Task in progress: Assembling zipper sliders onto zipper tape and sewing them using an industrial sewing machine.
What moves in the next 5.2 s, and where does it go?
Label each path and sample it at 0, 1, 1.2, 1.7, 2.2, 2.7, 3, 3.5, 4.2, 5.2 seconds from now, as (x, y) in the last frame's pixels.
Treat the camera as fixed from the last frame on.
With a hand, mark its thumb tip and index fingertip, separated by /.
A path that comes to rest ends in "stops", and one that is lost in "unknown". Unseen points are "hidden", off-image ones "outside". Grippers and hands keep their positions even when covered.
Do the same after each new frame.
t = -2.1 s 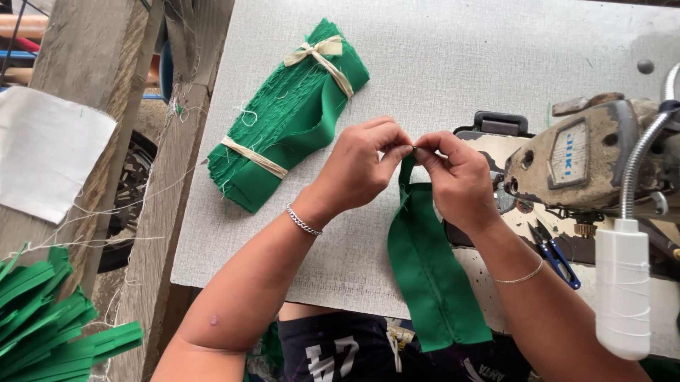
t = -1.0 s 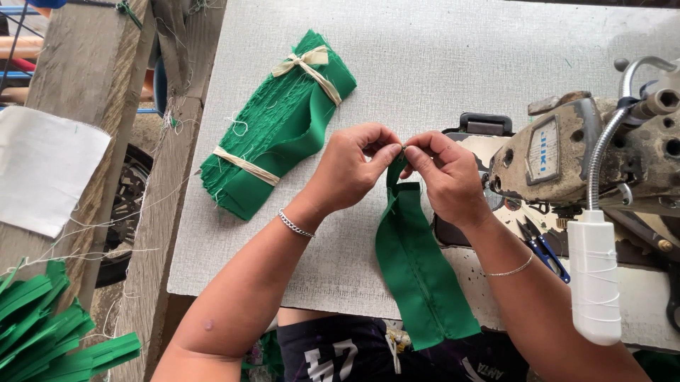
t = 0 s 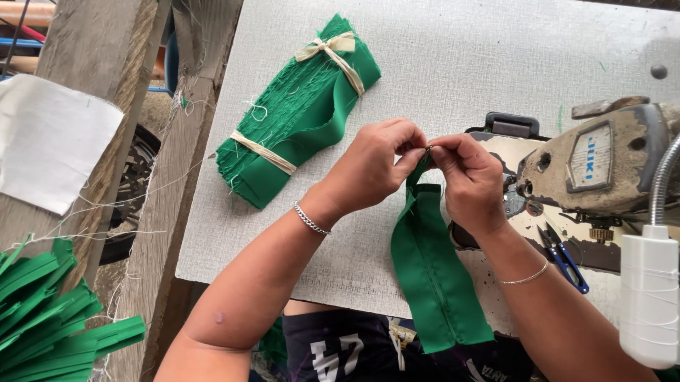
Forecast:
green fabric zipper panel: (431, 265) (422, 263) (421, 263) (422, 267) (423, 268) (422, 264) (418, 261) stops
left hand: (422, 149)/(422, 151) (421, 149)/(420, 151) (421, 149)/(419, 153) (412, 153)/(410, 158) (415, 148)/(422, 157) (421, 155)/(428, 149) (425, 152)/(428, 149) (417, 158)/(421, 157) (426, 144)/(431, 147) (425, 152)/(429, 149)
right hand: (437, 148)/(430, 146) (439, 147)/(433, 141) (438, 148)/(432, 143) (422, 153)/(416, 157) (428, 151)/(422, 155) (436, 146)/(428, 145) (432, 148)/(428, 143) (427, 155)/(426, 152) (437, 150)/(429, 150) (435, 148)/(430, 149)

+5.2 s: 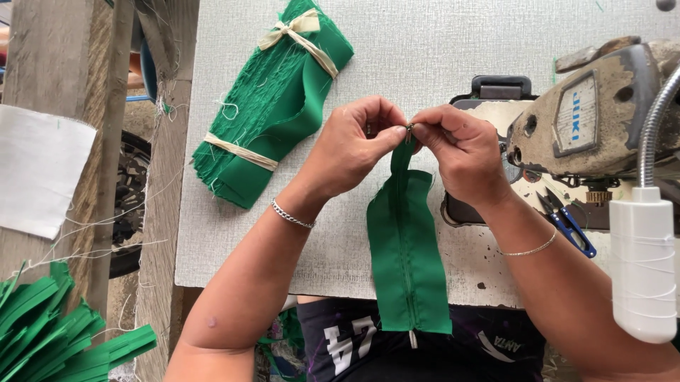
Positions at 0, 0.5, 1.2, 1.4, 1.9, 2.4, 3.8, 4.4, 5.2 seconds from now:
green fabric zipper panel: (405, 246) (401, 248) (400, 244) (402, 245) (395, 245) (389, 244) (396, 246) (399, 244) (392, 243)
small metal zipper slider: (409, 128) (405, 143) (414, 124) (417, 122) (413, 128) (405, 138) (409, 135) (414, 126) (419, 123)
left hand: (404, 131)/(408, 127) (400, 136)/(405, 137) (414, 131)/(417, 119) (409, 127)/(414, 124) (405, 131)/(409, 132) (395, 136)/(399, 142) (406, 142)/(417, 128) (406, 134)/(409, 111) (406, 128)/(408, 134)
right hand: (416, 125)/(411, 126) (411, 133)/(408, 142) (421, 122)/(416, 121) (424, 122)/(421, 121) (420, 127)/(413, 127) (412, 130)/(406, 132) (422, 129)/(411, 136) (415, 132)/(411, 120) (425, 129)/(426, 124)

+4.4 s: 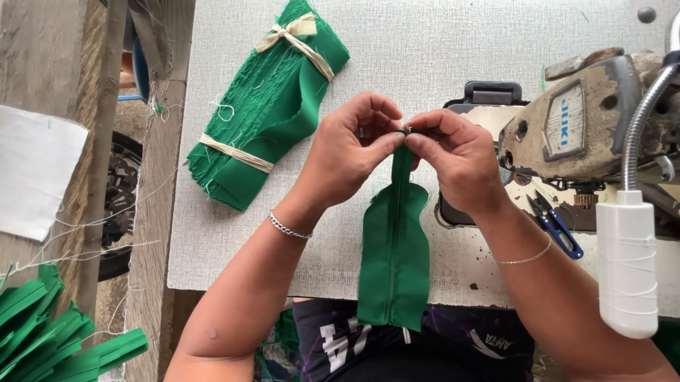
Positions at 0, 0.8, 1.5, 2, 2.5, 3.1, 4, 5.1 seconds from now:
green fabric zipper panel: (394, 246) (387, 245) (381, 246) (370, 239) (367, 243) stops
left hand: (401, 138)/(404, 116) (401, 132)/(403, 139) (399, 134)/(400, 138) (402, 129)/(408, 131) (401, 130)/(406, 137) (406, 134)/(414, 142) (396, 136)/(397, 144) (395, 136)/(402, 135)
right hand: (409, 136)/(406, 125) (419, 133)/(420, 129) (420, 136)/(424, 131) (417, 133)/(418, 130) (414, 133)/(415, 131) (415, 133)/(413, 132) (404, 141)/(406, 140) (408, 135)/(408, 131)

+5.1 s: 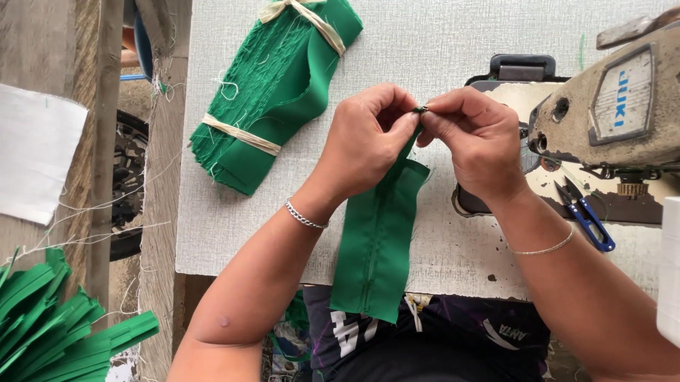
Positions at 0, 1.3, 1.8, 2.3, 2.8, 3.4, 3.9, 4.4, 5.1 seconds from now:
left hand: (413, 116)/(420, 115) (413, 113)/(420, 115) (417, 111)/(422, 113) (420, 109)/(424, 111) (418, 111)/(424, 110) (421, 114)/(423, 118) (428, 118)/(431, 97) (425, 122)/(427, 106) (424, 120)/(428, 107)
right hand: (426, 114)/(427, 110) (425, 116)/(426, 116) (427, 115)/(429, 116) (431, 113)/(429, 114) (428, 114)/(429, 113) (420, 122)/(425, 128) (436, 108)/(431, 105) stops

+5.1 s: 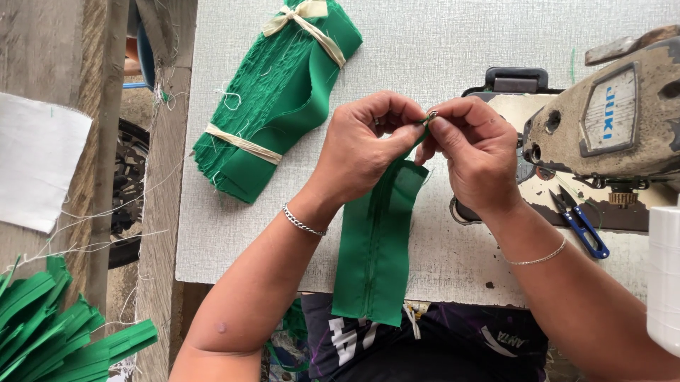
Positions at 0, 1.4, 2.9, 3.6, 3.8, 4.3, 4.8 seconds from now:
small metal zipper slider: (431, 116) (429, 118) (426, 122) (424, 126) (425, 130) (423, 123) (423, 134)
right hand: (433, 119)/(430, 115) (433, 122)/(431, 123) (436, 125)/(429, 125) (436, 128)/(428, 130) (433, 130)/(428, 134) (433, 127)/(425, 126) (431, 132)/(423, 136)

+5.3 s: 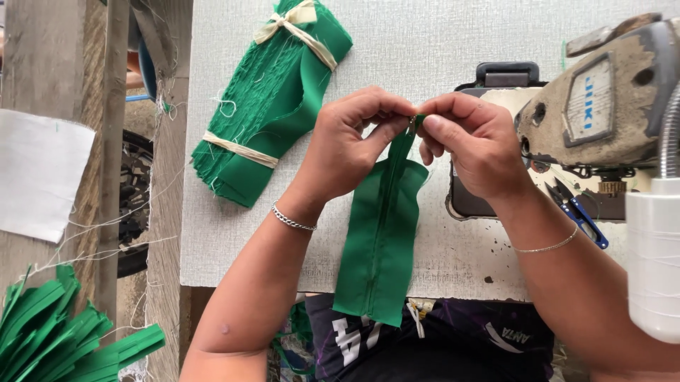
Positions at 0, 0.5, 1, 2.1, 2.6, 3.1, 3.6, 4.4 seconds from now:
green fabric zipper panel: (381, 233) (384, 234) (391, 248) (492, 308) (596, 262) (580, 220) (588, 216) (587, 215)
small metal zipper slider: (412, 123) (417, 121) (425, 139) (515, 236) (461, 256) (487, 282) (503, 300) (519, 301)
left hand: (406, 118)/(418, 112) (412, 126)/(418, 103) (424, 146)/(430, 131) (504, 239)/(508, 222) (453, 264)/(433, 239) (498, 297)/(486, 276) (498, 308)/(500, 295) (521, 316)/(515, 311)
right hand: (429, 120)/(418, 116) (424, 121)/(417, 118) (433, 135)/(423, 132) (507, 321)/(509, 331) (543, 276)/(559, 250) (518, 293)/(504, 307) (513, 291)/(514, 297) (520, 307)/(513, 318)

